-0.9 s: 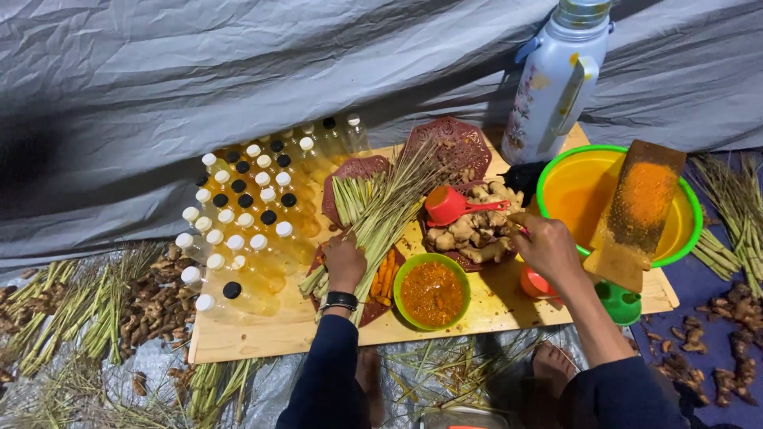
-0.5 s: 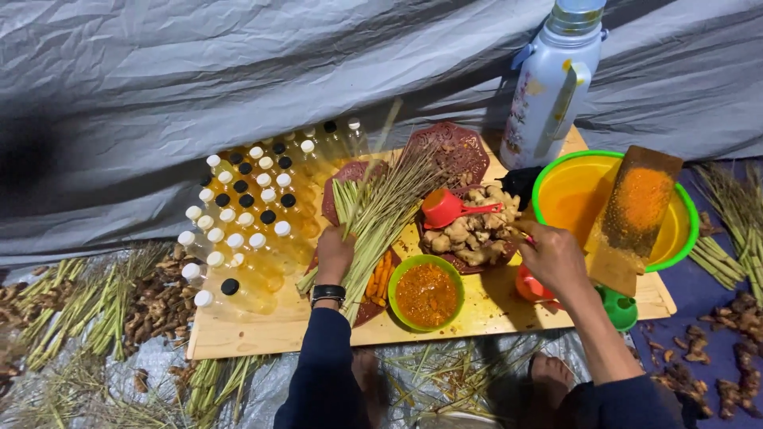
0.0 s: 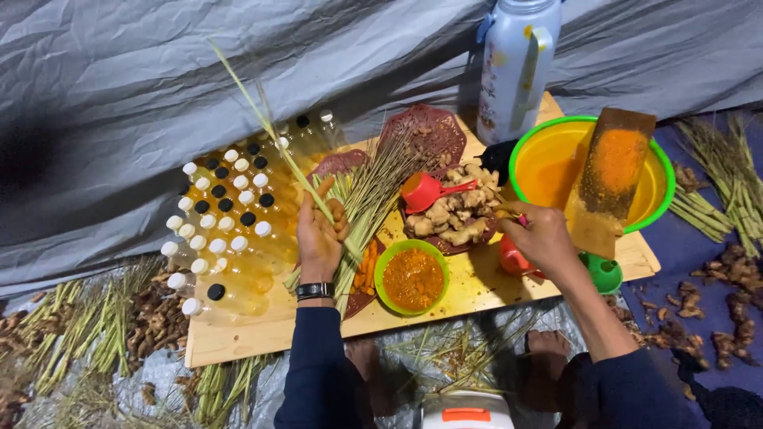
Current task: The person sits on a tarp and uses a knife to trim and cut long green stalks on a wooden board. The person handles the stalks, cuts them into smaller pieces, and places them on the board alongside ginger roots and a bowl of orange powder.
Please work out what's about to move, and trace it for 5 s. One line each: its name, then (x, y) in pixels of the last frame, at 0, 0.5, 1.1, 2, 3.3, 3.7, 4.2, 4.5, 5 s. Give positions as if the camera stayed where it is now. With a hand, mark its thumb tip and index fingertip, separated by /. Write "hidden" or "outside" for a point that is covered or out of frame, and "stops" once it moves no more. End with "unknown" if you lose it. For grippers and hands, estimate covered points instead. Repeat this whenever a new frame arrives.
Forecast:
single long green lemongrass stalk: (286, 155) (377, 189) (379, 168) (402, 176) (479, 175) (476, 174) (484, 174) (489, 178) (492, 174)
small knife with pink handle: (513, 216) (473, 226) (457, 228) (450, 232) (499, 208) (499, 213) (505, 211) (507, 210) (515, 206)
left hand: (310, 192)/(332, 180) (383, 194)/(387, 186) (415, 213)/(423, 203) (418, 216)/(418, 198) (461, 254)/(462, 249) (463, 244)/(460, 242) (459, 240)/(459, 238) (459, 238)/(460, 232) (473, 254)/(472, 230)
right hand: (505, 225)/(499, 214) (448, 255)/(450, 240) (435, 244)/(433, 235) (434, 246)/(434, 257) (458, 222)/(463, 214) (462, 226)/(468, 220) (467, 225)/(472, 217) (467, 224)/(473, 216) (476, 220)/(483, 208)

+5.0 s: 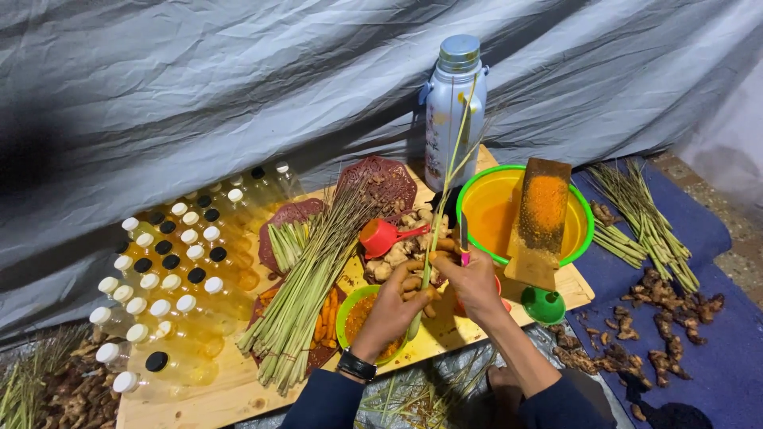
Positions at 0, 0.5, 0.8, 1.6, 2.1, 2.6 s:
single long green lemongrass stalk: (440, 214) (440, 217) (437, 219) (440, 221) (445, 226) (448, 265)
small knife with pink handle: (464, 242) (467, 243) (460, 248) (462, 246) (463, 246) (499, 229)
left hand: (431, 292)/(427, 268) (428, 288)/(426, 266) (423, 290)/(425, 267) (422, 284)/(420, 280) (424, 290)/(424, 282) (429, 302)/(434, 286)
right hand: (430, 258)/(435, 246) (429, 261)/(439, 247) (429, 267)/(430, 252) (426, 267)/(434, 254) (428, 269)/(432, 243) (458, 241)/(463, 224)

